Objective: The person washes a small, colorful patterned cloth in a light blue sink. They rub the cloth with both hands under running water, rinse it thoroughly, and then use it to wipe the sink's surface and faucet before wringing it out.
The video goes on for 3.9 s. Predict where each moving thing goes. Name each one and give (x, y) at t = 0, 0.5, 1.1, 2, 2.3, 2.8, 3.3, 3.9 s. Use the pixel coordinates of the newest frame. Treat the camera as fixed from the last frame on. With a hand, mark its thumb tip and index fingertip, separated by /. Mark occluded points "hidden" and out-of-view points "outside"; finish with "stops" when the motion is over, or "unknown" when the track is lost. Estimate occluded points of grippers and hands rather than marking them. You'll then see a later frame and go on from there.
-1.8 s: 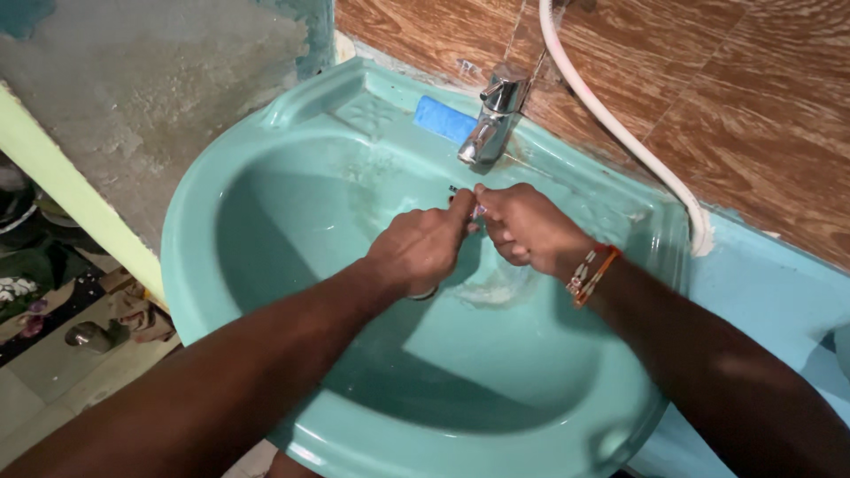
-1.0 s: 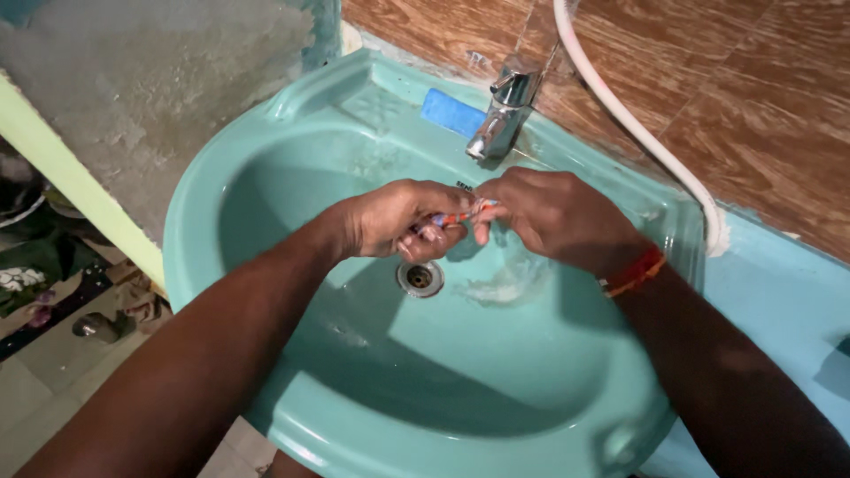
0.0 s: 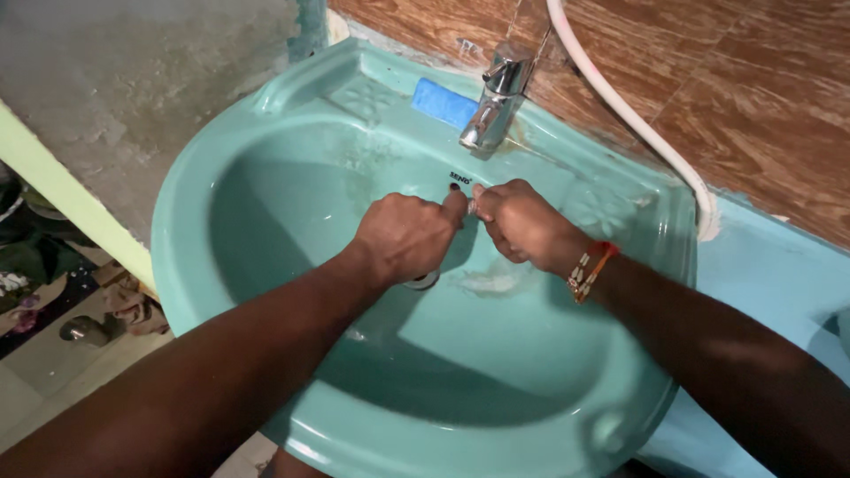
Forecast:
small colorful patterned cloth: (471, 206) (480, 207) (463, 209) (467, 216) (461, 229) (472, 193) (481, 207) (469, 198)
left hand: (446, 228)/(446, 207) (464, 217)/(455, 205) (460, 202)/(456, 228) (435, 222)/(439, 203) (450, 231)/(434, 210) (474, 208)/(454, 236) (450, 232)/(478, 235) (433, 222)/(452, 205)
right hand: (477, 191)/(488, 219) (479, 189)/(495, 219) (487, 221)/(476, 199) (471, 209)/(493, 228) (466, 222)/(489, 234) (478, 206)/(464, 186) (500, 211)/(492, 192) (477, 186)/(480, 197)

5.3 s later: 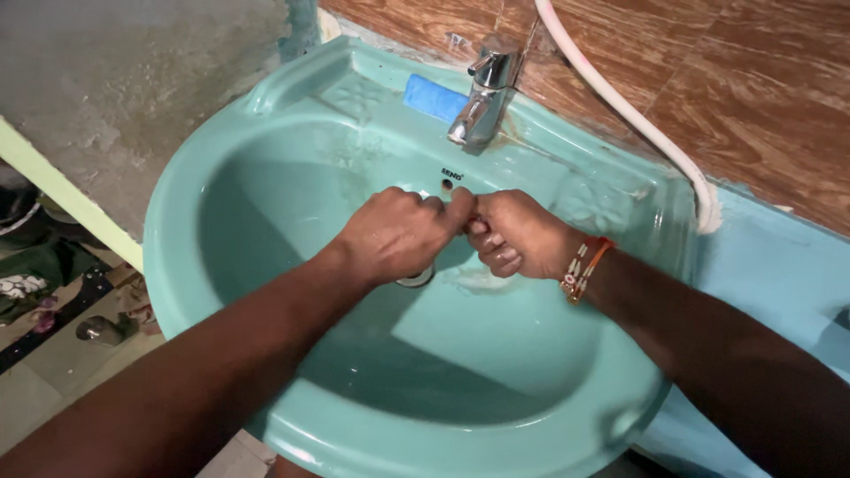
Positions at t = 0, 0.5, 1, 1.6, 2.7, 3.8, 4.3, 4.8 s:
small colorful patterned cloth: (473, 215) (449, 183) (461, 189) (465, 224) (460, 185) (455, 204) (438, 241) (435, 227)
left hand: (435, 225)/(449, 198) (456, 183)/(440, 205) (461, 184)/(450, 198) (435, 231)/(432, 214) (442, 204)/(435, 188) (455, 198)/(447, 224) (435, 239)/(425, 247) (422, 226)/(425, 221)
right hand: (472, 208)/(486, 224) (443, 225)/(445, 178) (463, 201)/(458, 190) (465, 238)/(463, 239) (470, 185)/(451, 195) (456, 220)/(480, 249) (468, 254)/(474, 260) (453, 230)/(463, 229)

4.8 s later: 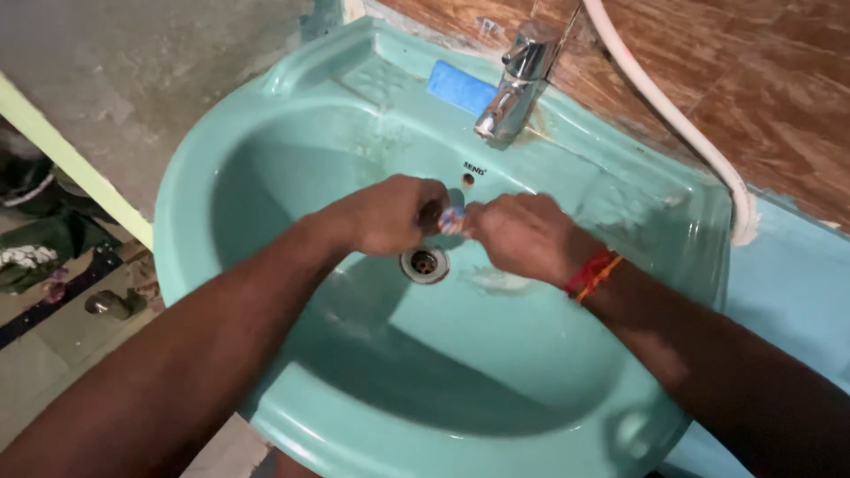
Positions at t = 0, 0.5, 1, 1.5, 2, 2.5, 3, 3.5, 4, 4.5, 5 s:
small colorful patterned cloth: (452, 220) (464, 209) (482, 301) (593, 228) (472, 312) (462, 326) (474, 296) (470, 322) (485, 334) (503, 339) (474, 288)
left hand: (438, 218)/(442, 213) (445, 224)/(459, 193) (465, 327)/(466, 278) (445, 317)/(442, 292) (470, 378)/(476, 302) (436, 299)/(453, 262) (456, 343)/(463, 297) (468, 329)/(487, 307) (484, 366)/(496, 275) (489, 370)/(509, 273) (469, 275)/(468, 273)
right hand: (470, 225)/(481, 224) (472, 230)/(475, 207) (518, 311)/(500, 282) (684, 234)/(664, 221) (522, 308)/(504, 285) (524, 328)/(492, 292) (556, 300)/(555, 292) (552, 283)/(561, 240) (507, 334)/(527, 304) (515, 337)/(527, 309) (527, 285)/(553, 265)

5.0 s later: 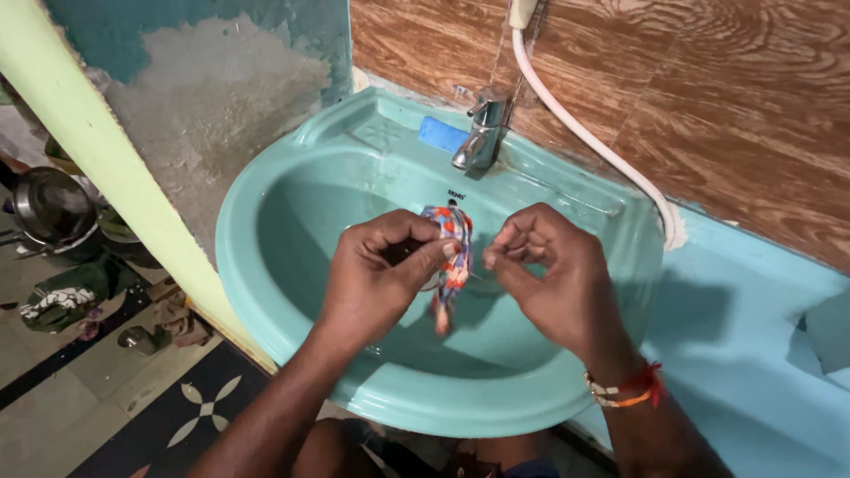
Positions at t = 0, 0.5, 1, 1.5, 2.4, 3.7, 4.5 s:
small colorful patterned cloth: (450, 259) (468, 286) (483, 315) (475, 315) (469, 314) (485, 293) (540, 275)
left hand: (446, 250)/(446, 250) (448, 253)/(447, 255) (471, 299)/(462, 242) (456, 282)/(452, 248) (466, 302)/(456, 249) (419, 236)/(409, 201) (435, 264)/(474, 255)
right hand: (487, 259)/(502, 243) (495, 280)/(503, 262) (485, 302)/(493, 267) (516, 282)/(519, 272) (495, 299)/(488, 293) (565, 264)/(563, 248) (649, 250)/(621, 257)

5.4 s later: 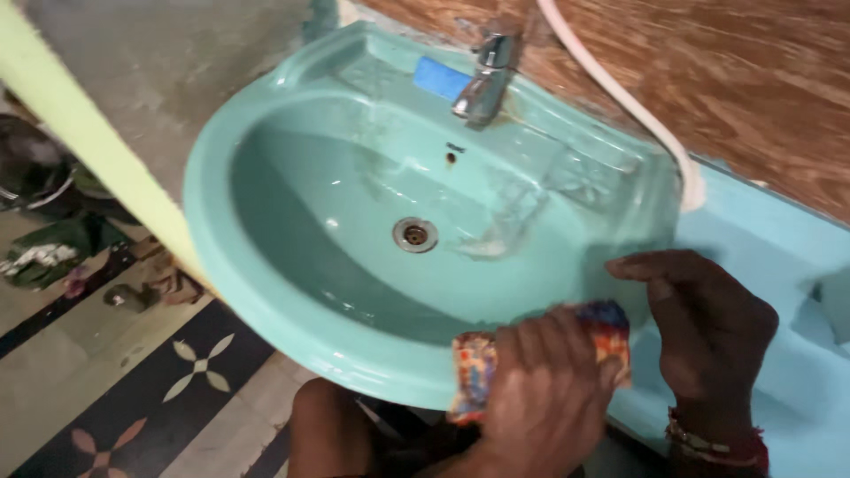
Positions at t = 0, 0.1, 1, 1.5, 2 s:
small colorful patterned cloth: (538, 361) (492, 382) (232, 222) (271, 136) (229, 166)
left hand: (607, 371)/(548, 319) (560, 388)/(517, 334) (242, 211)/(193, 164) (282, 168)/(278, 72) (252, 193)/(269, 187)
right hand: (656, 282)/(639, 267) (634, 266)/(618, 255) (547, 279)/(548, 264) (562, 305)/(556, 285) (567, 307)/(563, 286)

